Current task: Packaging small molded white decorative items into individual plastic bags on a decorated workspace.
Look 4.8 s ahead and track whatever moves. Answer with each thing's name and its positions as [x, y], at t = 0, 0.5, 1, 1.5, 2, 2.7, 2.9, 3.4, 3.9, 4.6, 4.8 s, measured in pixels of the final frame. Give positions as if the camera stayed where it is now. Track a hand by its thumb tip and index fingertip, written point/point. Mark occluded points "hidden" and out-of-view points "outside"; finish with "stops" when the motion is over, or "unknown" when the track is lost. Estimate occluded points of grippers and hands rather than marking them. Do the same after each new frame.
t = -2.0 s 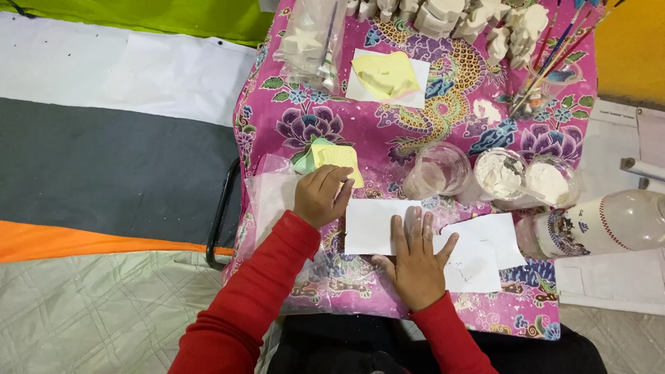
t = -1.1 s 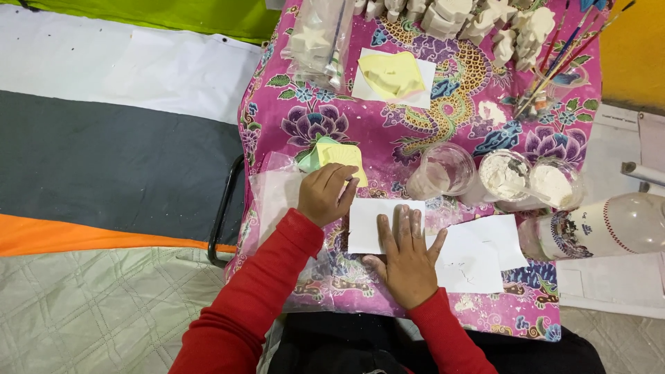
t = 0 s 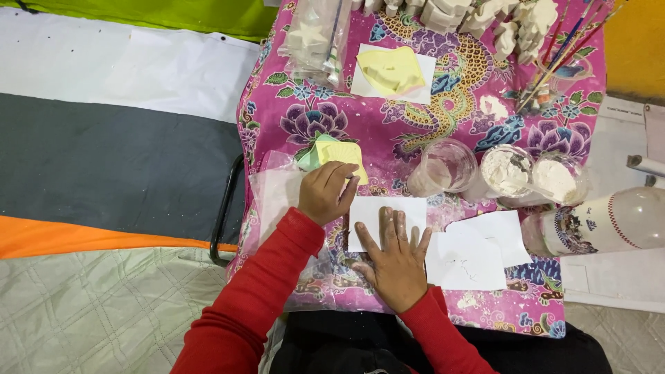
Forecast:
left hand: [357, 175]/[356, 167] [357, 176]/[356, 168] [359, 177]/[359, 169] [359, 177]/[359, 169] [362, 181]/[363, 172] [387, 260]/[392, 228] [378, 250]/[394, 225] [380, 242]/[395, 226] [379, 242]/[395, 227] [376, 244]/[389, 222] [374, 243]/[378, 238]
right hand: [352, 264]/[360, 222] [357, 258]/[370, 214] [363, 252]/[380, 212] [368, 249]/[391, 210] [374, 249]/[398, 211] [422, 283]/[416, 257] [409, 270]/[402, 260] [398, 276]/[397, 252] [394, 283]/[399, 252] [409, 281]/[407, 238] [419, 267]/[401, 236]

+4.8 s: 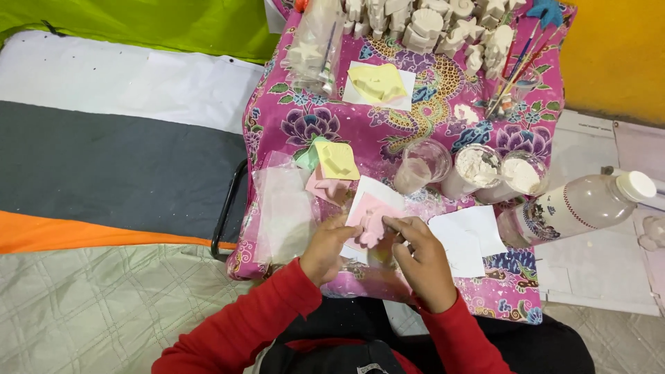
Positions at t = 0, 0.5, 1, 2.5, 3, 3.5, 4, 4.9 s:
white paper card: [372, 216] [377, 233] [395, 221] [431, 73] [433, 91] [438, 96] stops
pink mold: [372, 222] [378, 232] [394, 220] [430, 69] [432, 88] [438, 94] [436, 97] [439, 100]
left hand: [362, 227]/[365, 222] [359, 239]/[364, 231] [379, 223]/[384, 221] [421, 63]/[427, 61] [424, 85]/[432, 82] [428, 85]/[430, 87] [426, 91]/[426, 95] [431, 86]/[432, 83]
right hand: [400, 244]/[384, 218] [424, 230]/[426, 207] [399, 222]/[436, 180] [455, 68]/[465, 64] [450, 91]/[458, 93] [457, 99]/[477, 94] [458, 104]/[475, 90] [453, 118]/[461, 119]

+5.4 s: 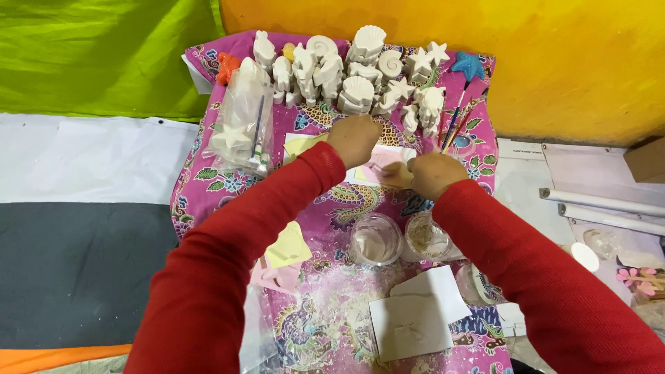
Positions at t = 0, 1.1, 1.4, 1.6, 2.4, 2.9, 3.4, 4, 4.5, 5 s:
left hand: [362, 143]/[368, 141] [355, 178]/[351, 180] [354, 180]/[353, 181] [361, 181]/[360, 180] [357, 185]/[356, 178] [296, 202]/[298, 197] [330, 221]/[330, 210] [374, 218]/[367, 185] stops
right hand: [415, 184]/[416, 177] [420, 188]/[418, 190] [421, 186]/[417, 183] [419, 182]/[416, 184] [424, 188]/[418, 187] [419, 176]/[391, 168] [403, 157]/[397, 147] [396, 148]/[395, 149] [397, 153]/[393, 152] [391, 152]/[391, 151]

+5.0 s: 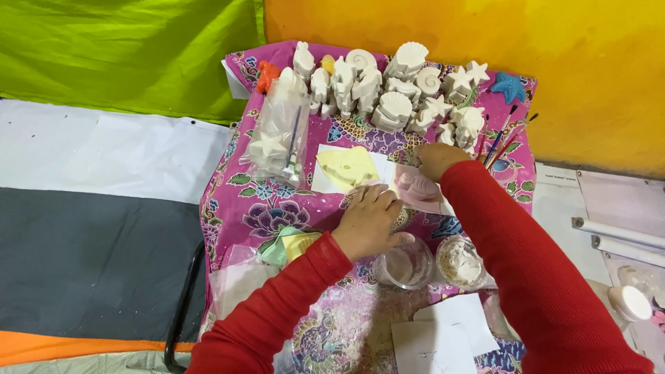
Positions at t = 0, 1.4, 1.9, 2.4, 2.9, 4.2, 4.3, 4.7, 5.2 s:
clear plastic bag: hidden hidden hidden hidden hidden [253, 334] [251, 335] [246, 345] [204, 360]
left hand: [408, 239]/[399, 204] [400, 229]/[390, 196] [284, 211]/[285, 208] [299, 225]/[299, 222] [283, 221]/[286, 218] [254, 320]/[224, 299] [250, 315]/[226, 299] [237, 295]/[234, 292] [188, 334]/[186, 328]
right hand: [423, 172]/[422, 170] [425, 177]/[423, 178] [425, 180]/[422, 186] [375, 195]/[356, 169] [372, 192]/[357, 165] outside/[373, 371] outside/[365, 373] outside/[344, 365] [280, 325]/[292, 323]

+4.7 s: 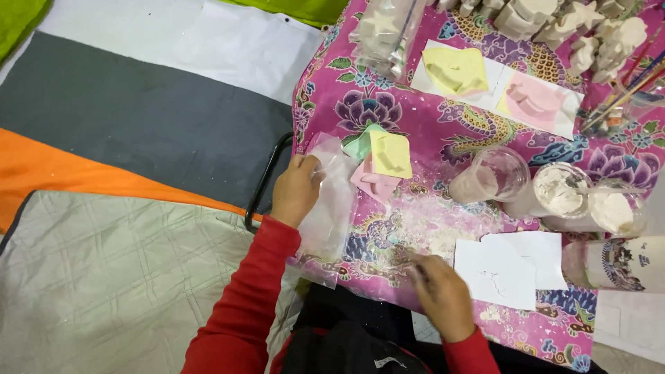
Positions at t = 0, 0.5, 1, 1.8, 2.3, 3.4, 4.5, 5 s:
clear plastic bag: [322, 216] [292, 211] [295, 221] [269, 199] [323, 201] [323, 184] stops
left hand: [320, 174]/[317, 172] [282, 187]/[280, 182] [286, 202]/[280, 193] [254, 197]/[241, 201] [313, 198]/[314, 191] [414, 98]/[417, 95] [422, 131]/[426, 131] [418, 134]/[423, 130]
right hand: [408, 274]/[406, 255] [352, 211]/[361, 213] [349, 206]/[359, 209] [339, 193]/[342, 196] [356, 196]/[361, 196] [454, 191]/[466, 197] outside outside

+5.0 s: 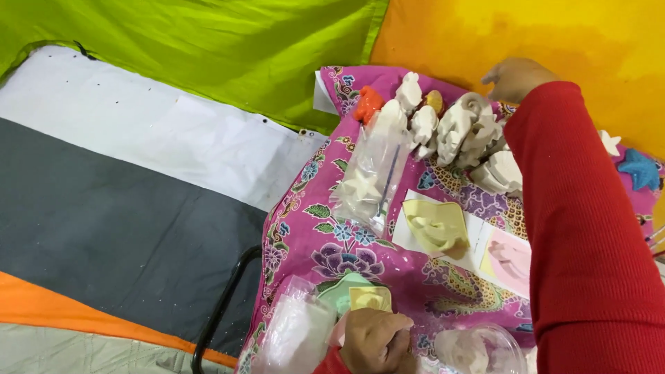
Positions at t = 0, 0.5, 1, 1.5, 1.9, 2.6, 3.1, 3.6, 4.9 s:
white spiral shell cast: [473, 105] [473, 104] [471, 104] [478, 94] [505, 83] outside [417, 367] [402, 348] [406, 354]
left hand: [402, 324]/[407, 323] [403, 320]/[407, 321] [405, 322]/[409, 320] [411, 324]/[414, 323] [414, 336]/[417, 337] outside [422, 369]/[423, 334] [401, 351]/[400, 318] [410, 359]/[406, 327]
right hand: [490, 101]/[483, 81] [477, 111]/[465, 94] [474, 116]/[462, 100] [468, 107]/[470, 84] [502, 99]/[508, 62] outside outside outside outside

